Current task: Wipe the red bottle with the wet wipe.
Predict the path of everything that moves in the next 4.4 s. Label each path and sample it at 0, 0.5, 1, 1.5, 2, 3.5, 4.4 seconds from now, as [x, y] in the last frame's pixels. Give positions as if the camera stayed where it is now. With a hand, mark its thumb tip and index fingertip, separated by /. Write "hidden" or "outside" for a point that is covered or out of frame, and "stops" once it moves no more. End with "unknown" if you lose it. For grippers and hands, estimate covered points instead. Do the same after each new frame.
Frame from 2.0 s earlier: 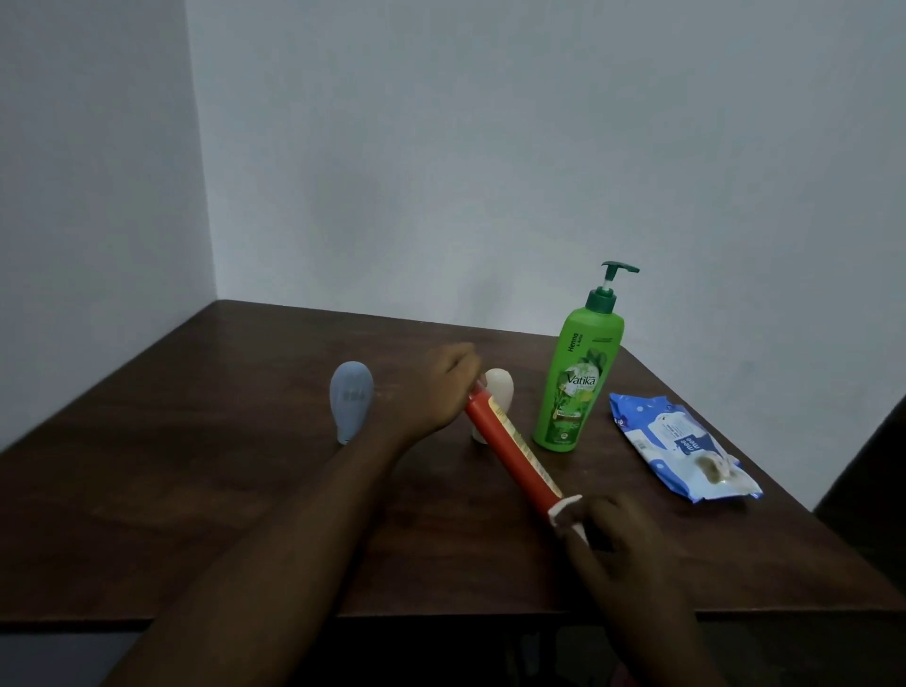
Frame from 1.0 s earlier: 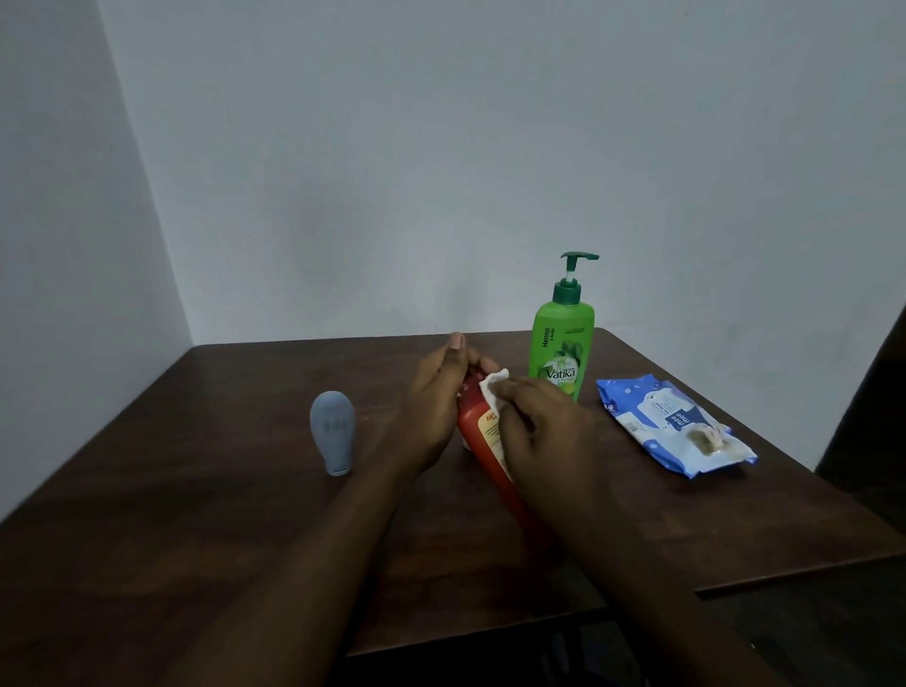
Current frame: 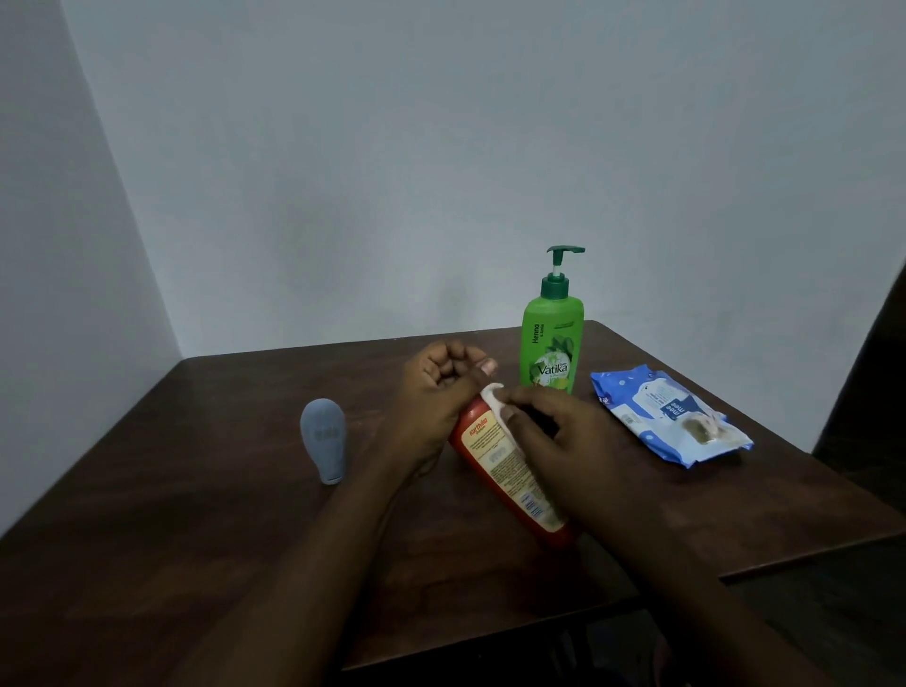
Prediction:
red shampoo bottle: [505, 462] [498, 456] [500, 454] [498, 451] [498, 446] [470, 454] [473, 462]
white wet wipe: [495, 402] [508, 439] [592, 510] [535, 525] [534, 523] [472, 455] [492, 435]
left hand: [489, 368]/[481, 365] [477, 349]/[452, 354] [470, 352]/[446, 364] [465, 352]/[446, 365] [463, 348]/[442, 362] [448, 337]/[452, 357] [441, 338]/[446, 357]
right hand: [511, 407]/[497, 389] [496, 406]/[490, 418] [585, 495]/[599, 510] [539, 544]/[517, 510] [540, 539]/[522, 525] [497, 494]/[470, 465] [504, 458]/[487, 441]

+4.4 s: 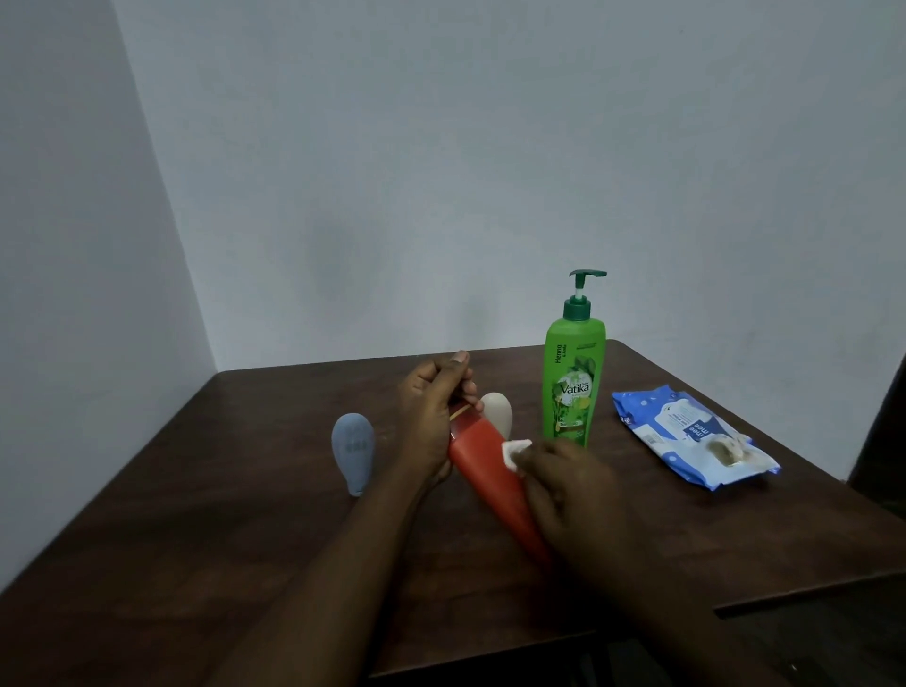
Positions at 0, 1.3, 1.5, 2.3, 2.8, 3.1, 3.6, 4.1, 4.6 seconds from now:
red shampoo bottle: [497, 479] [501, 474] [508, 484] [503, 481] [500, 489] [503, 476] [518, 493] [513, 486] [500, 488]
white wet wipe: [515, 453] [534, 505] [568, 545] [571, 541] [469, 439] [534, 529] [477, 412] [597, 538] [536, 524]
right hand: [527, 476]/[510, 459] [553, 542]/[530, 509] [592, 577]/[562, 550] [603, 565]/[562, 543] [489, 451]/[471, 450] [557, 570]/[531, 537] [493, 414]/[479, 416] [586, 523]/[584, 533] [556, 554]/[529, 530]

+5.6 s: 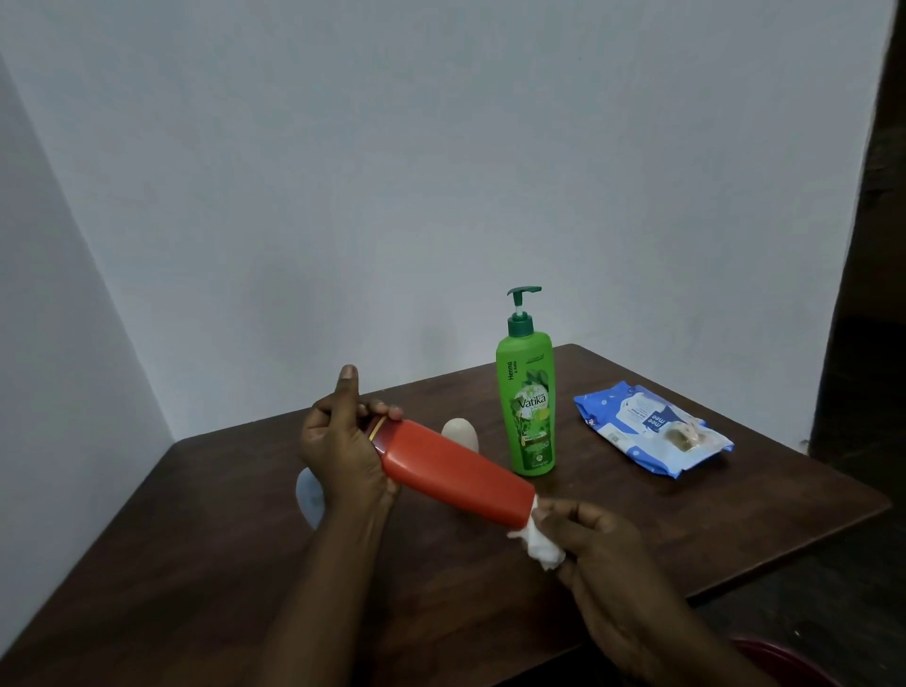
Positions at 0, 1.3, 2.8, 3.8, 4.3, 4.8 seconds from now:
red shampoo bottle: [450, 473] [415, 447] [411, 445] [396, 446] stops
white wet wipe: [539, 538] [558, 527] stops
left hand: [361, 370]/[365, 407] [417, 336]/[400, 357] [413, 371]/[381, 395] [359, 402]/[388, 355] [365, 398]/[389, 354] [383, 412]/[391, 363]
right hand: [535, 518]/[527, 517] [562, 515]/[558, 503] stops

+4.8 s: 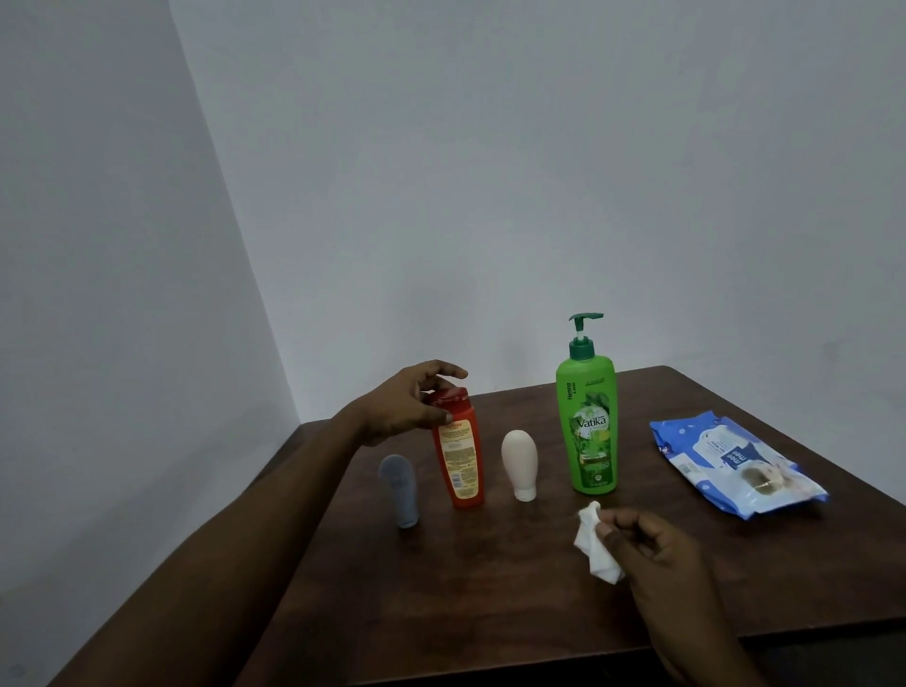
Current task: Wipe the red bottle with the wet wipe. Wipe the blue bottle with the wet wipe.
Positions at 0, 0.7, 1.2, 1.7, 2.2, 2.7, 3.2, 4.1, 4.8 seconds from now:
white wet wipe: [596, 543] [599, 542] [595, 547] [595, 538] [535, 492] [534, 491] [509, 528] [507, 538] [503, 549]
small blue bottle: [399, 490] [399, 490] [401, 503] [514, 551] [503, 526] [510, 550] [508, 557] [518, 549] [510, 557]
left hand: [449, 419]/[461, 377] [410, 543]/[366, 465] [421, 535]/[361, 465] [480, 549]/[470, 522] [481, 554]/[467, 541] [494, 574]/[475, 559] [497, 574]/[482, 562] [502, 576]/[488, 566] [504, 568]/[492, 572]
right hand: [602, 530]/[596, 518] [603, 525]/[599, 511] [599, 529]/[593, 516] [607, 525]/[602, 512] [547, 510]/[534, 481] [551, 517]/[536, 481] [520, 540]/[506, 517] [520, 556]/[500, 538] [511, 565]/[494, 555]

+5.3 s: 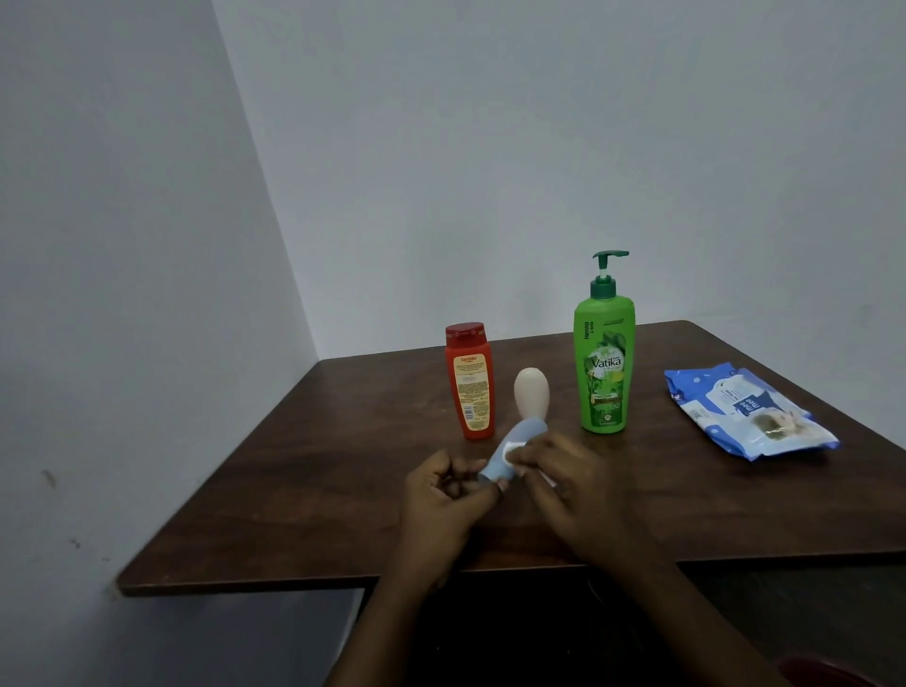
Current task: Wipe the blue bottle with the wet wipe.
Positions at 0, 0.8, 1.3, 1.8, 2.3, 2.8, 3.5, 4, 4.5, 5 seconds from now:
white wet wipe: [517, 455] [512, 455] [499, 464] [537, 432] [555, 418] [503, 460] [549, 427] [521, 442] [507, 454] [508, 455]
left hand: [502, 486]/[485, 480] [496, 478]/[481, 474] [482, 470]/[475, 467] [477, 461]/[477, 448] [491, 466]/[500, 462] [496, 472]/[503, 464] [481, 466]/[502, 473] [476, 455]/[498, 480] [481, 456]/[499, 484] [483, 455]/[507, 480]
right hand: [526, 471]/[510, 455] [523, 472]/[508, 449] [513, 486]/[495, 466] [539, 452]/[532, 428] [563, 437]/[556, 415] [519, 482]/[504, 459] [555, 445]/[543, 421] [534, 464]/[520, 440] [520, 478]/[504, 453] [524, 481]/[503, 453]

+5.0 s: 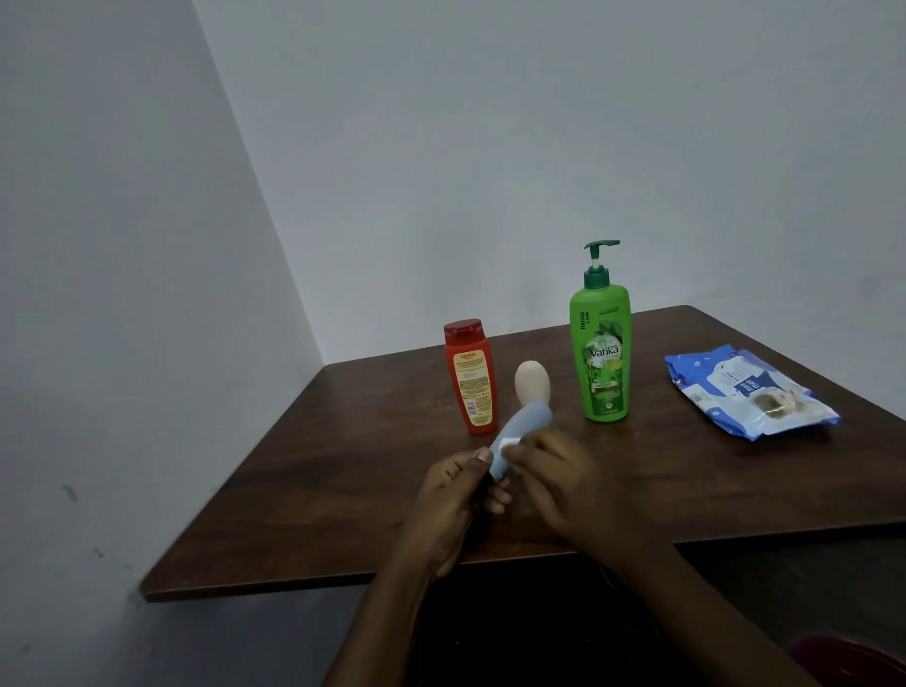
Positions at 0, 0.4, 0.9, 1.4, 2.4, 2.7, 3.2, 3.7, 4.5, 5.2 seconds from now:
white wet wipe: [510, 446] [545, 415] [556, 418] [544, 449] [540, 443] [553, 443] [554, 435] [556, 414] [583, 416] [523, 434]
small blue bottle: [520, 435] [519, 444] [523, 440] [542, 476] [525, 465] [515, 454] [508, 436] [522, 445] [497, 426] [502, 448]
left hand: [486, 448]/[510, 471] [510, 464]/[511, 450] [504, 472]/[500, 440] [500, 484]/[506, 446] [489, 472]/[486, 436] [479, 463]/[476, 429] [478, 450]/[481, 446] [478, 443]/[495, 462] [461, 438]/[481, 443] [535, 464]/[519, 431]
right hand: [526, 471]/[505, 444] [551, 437]/[539, 410] [563, 427]/[552, 407] [555, 444]/[539, 446] [557, 446]/[534, 440] [562, 442]/[538, 429] [567, 426]/[549, 423] [574, 410]/[551, 397] [610, 404]/[591, 394] [540, 451]/[514, 417]

